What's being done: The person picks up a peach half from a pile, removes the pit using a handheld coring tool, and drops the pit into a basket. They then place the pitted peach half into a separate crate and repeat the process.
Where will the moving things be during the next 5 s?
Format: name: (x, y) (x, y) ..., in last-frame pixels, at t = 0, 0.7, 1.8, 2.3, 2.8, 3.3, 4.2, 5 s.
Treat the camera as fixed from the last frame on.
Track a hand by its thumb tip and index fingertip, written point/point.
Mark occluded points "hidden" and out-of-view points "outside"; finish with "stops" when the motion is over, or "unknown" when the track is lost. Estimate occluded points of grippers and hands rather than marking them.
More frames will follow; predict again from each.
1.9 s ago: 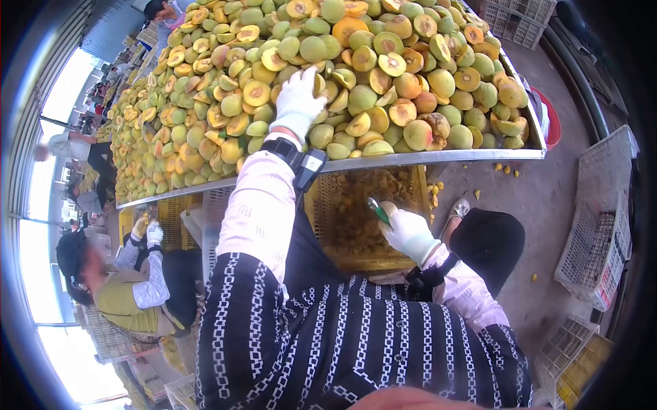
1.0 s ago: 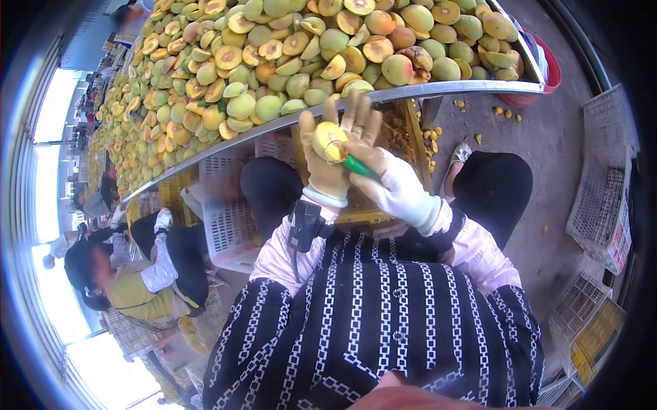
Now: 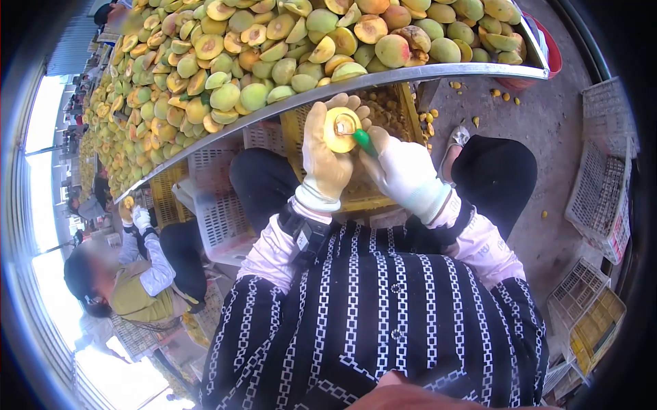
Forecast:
green-handled coring tool: (360, 137) (356, 147) (363, 141) (357, 143) (354, 149) (351, 145) (355, 154) (361, 155)
peach half: (341, 129) (341, 133) (317, 125) (332, 130) (335, 133) (335, 131) (344, 131) (346, 131)
left hand: (312, 107)/(342, 98) (320, 101)/(350, 107) (288, 109)/(311, 90) (303, 112)/(313, 98) (306, 117)/(315, 105) (318, 103)/(347, 104) (315, 106)/(348, 104) (326, 99)/(363, 114)
right hand: (365, 156)/(372, 134) (360, 167)/(364, 147) (357, 159)/(363, 143) (356, 156)/(364, 146) (351, 160)/(357, 149) (357, 160)/(362, 147) (354, 176)/(352, 168) (359, 181)/(361, 177)

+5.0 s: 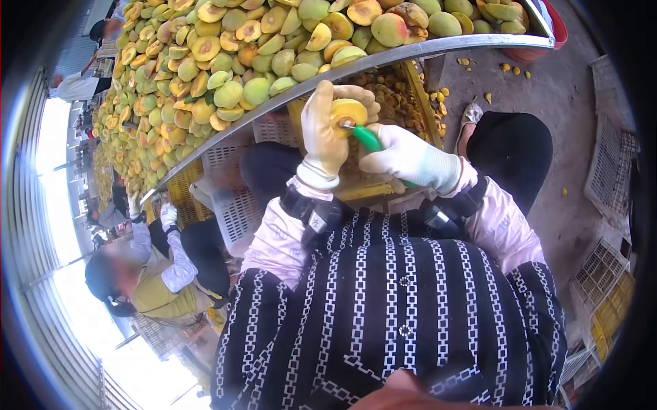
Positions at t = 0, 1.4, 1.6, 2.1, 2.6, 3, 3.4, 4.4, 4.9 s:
green-handled coring tool: (365, 138) (388, 111) (380, 104) (394, 94) (367, 129) (355, 117) (376, 118) (361, 154) (363, 147)
peach half: (348, 116) (328, 119) (333, 129) (292, 156) hidden hidden hidden hidden hidden
peach half: (228, 94) (228, 94) (228, 94) (228, 94) (227, 92) (222, 80) (335, 111) (342, 136) (350, 131)
left hand: (323, 85)/(364, 97) (303, 110)/(321, 105) (327, 122)/(327, 104) (280, 149)/(287, 125) (244, 100)/(229, 78) (205, 77)/(223, 63) (303, 94)/(340, 81) (328, 95)/(358, 119) (339, 94)/(365, 109)
right hand: (366, 166)/(368, 162) (391, 122)/(402, 109) (373, 121)/(378, 96) (390, 108)/(396, 90) (365, 140)/(366, 114) (358, 134)/(351, 99) (375, 136)/(380, 105) (362, 173)/(362, 153) (368, 162)/(368, 138)

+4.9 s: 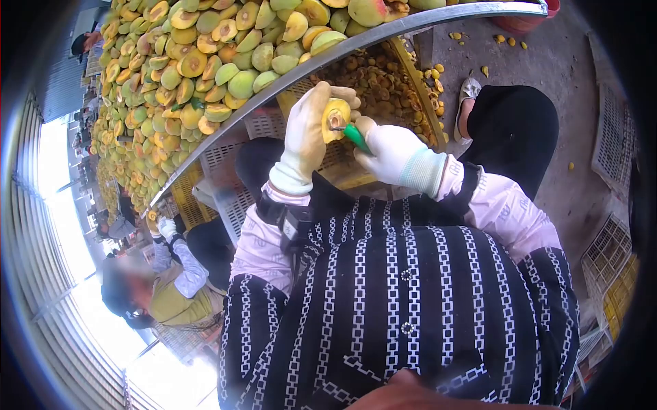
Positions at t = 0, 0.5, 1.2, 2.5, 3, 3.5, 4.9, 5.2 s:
green-handled coring tool: (353, 135) (356, 137) (355, 146) (356, 128) (371, 98) (356, 116) (347, 119) (345, 122)
peach half: (336, 120) (342, 117) (343, 126) (334, 105) (321, 117) (272, 157) hidden hidden
peach half: (227, 74) (227, 74) (227, 74) (227, 74) (227, 74) (227, 74) (312, 115) (319, 117)
left hand: (319, 83)/(349, 96) (319, 78)/(352, 95) (334, 91)/(356, 103) (304, 90)/(327, 87) (285, 111)/(317, 99) (268, 156)/(264, 124) (273, 106)/(309, 85) (285, 105)/(313, 89)
right hand: (359, 151)/(358, 125) (361, 155)/(360, 144) (357, 172)/(353, 166) (342, 145)/(349, 153) (354, 114)/(367, 107) (342, 133)/(343, 128) (359, 138)/(348, 101) (361, 139)/(353, 107)

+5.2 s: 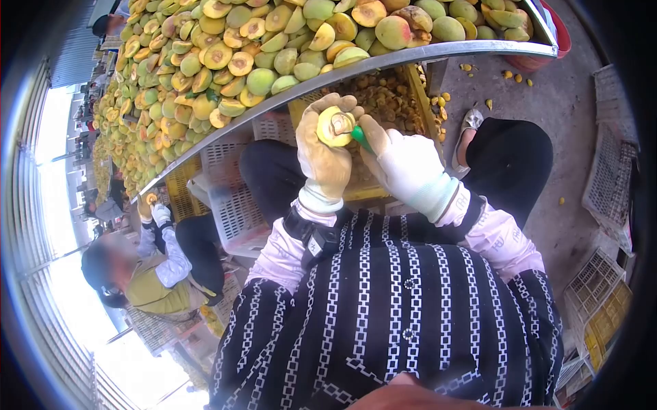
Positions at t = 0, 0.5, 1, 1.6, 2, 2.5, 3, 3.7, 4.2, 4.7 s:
green-handled coring tool: (358, 134) (361, 145) (358, 145) (363, 150) (367, 154) (361, 147) (364, 143) (368, 125) (363, 142) (353, 138)
peach half: (335, 126) (341, 128) (341, 124) (342, 123) (349, 133) (351, 124) (338, 118) (286, 140) hidden hidden
peach half: (261, 82) (261, 82) (261, 82) (261, 82) (261, 82) (261, 82) (261, 82) (261, 82) (261, 82) (230, 82)
left hand: (306, 110)/(334, 99) (309, 110)/(337, 102) (315, 106)/(338, 100) (327, 104)/(346, 104) (335, 100)/(359, 110) (336, 99)/(354, 106) (316, 99)/(341, 100) (266, 140)/(287, 122) (247, 109)/(240, 81) (212, 92)/(225, 67)
right hand: (371, 153)/(368, 121) (362, 161)/(358, 142) (354, 165)/(351, 157) (357, 170)/(378, 183) (364, 171)/(381, 189) (363, 169)/(369, 147) (359, 167)/(359, 166) (365, 140)/(375, 136) (363, 154)/(374, 143) (358, 152)/(354, 126)

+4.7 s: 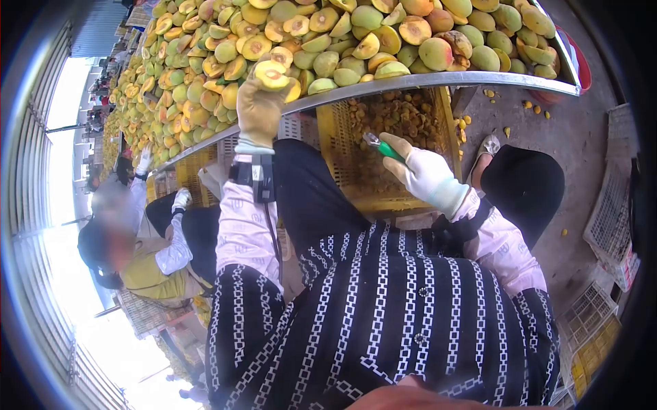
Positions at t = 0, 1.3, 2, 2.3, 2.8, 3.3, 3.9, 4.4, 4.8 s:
green-handled coring tool: (386, 150) (418, 125) (404, 141) (398, 145) (392, 154) (386, 155) (388, 161) (389, 163) (387, 173)
peach half: (271, 75) (401, 147) (376, 127) (378, 133) (377, 133) (373, 134) (376, 143) (380, 148) (374, 159)
left hand: (253, 82)/(267, 58) (389, 132)/(398, 116) (347, 112)/(369, 94) (350, 116)/(370, 98) (352, 110)/(373, 105) (363, 106)/(374, 111) (358, 115)/(381, 119) (372, 118)/(391, 125) (387, 132)/(388, 141)
right hand: (389, 165)/(388, 138) (409, 151)/(407, 127) (401, 154)/(414, 147) (398, 160)/(412, 151) (386, 172)/(389, 164) (379, 176)/(376, 168) (386, 177)/(394, 164) (391, 183)/(393, 171) (385, 199)/(383, 195)

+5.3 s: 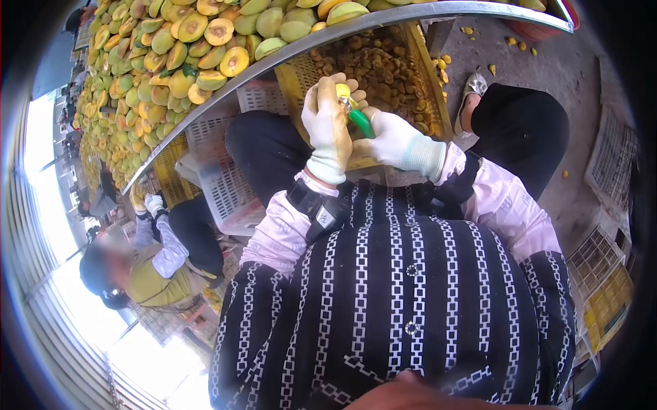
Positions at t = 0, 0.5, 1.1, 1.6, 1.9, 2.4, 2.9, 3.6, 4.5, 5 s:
green-handled coring tool: (358, 119) (370, 123) (370, 117) (385, 89) (384, 84) (384, 76) (380, 88) (366, 95) (376, 90) (361, 94)
peach half: (344, 96) (350, 94) (350, 87) (336, 93) (340, 103) (269, 94) hidden hidden hidden hidden
peach half: (270, 48) (270, 48) (270, 48) (270, 48) (270, 48) (270, 48) (270, 48) (216, 55) (340, 82) (337, 87)
left hand: (324, 77)/(339, 77) (319, 76)/(345, 74) (318, 72)/(344, 67) (309, 80)/(334, 76) (317, 90)/(339, 88) (271, 90)/(254, 66) (189, 160)/(163, 145) (207, 63)/(210, 56) (303, 68)/(332, 48) (301, 74)/(324, 54)
right hand: (356, 142)/(365, 121) (360, 145)/(377, 156) (363, 143)/(378, 152) (368, 98)/(380, 94) (380, 96)/(399, 87) (375, 89)/(383, 65) (373, 103)/(382, 83) (365, 112)/(368, 87) (380, 107)/(388, 87) (376, 114)/(379, 94)

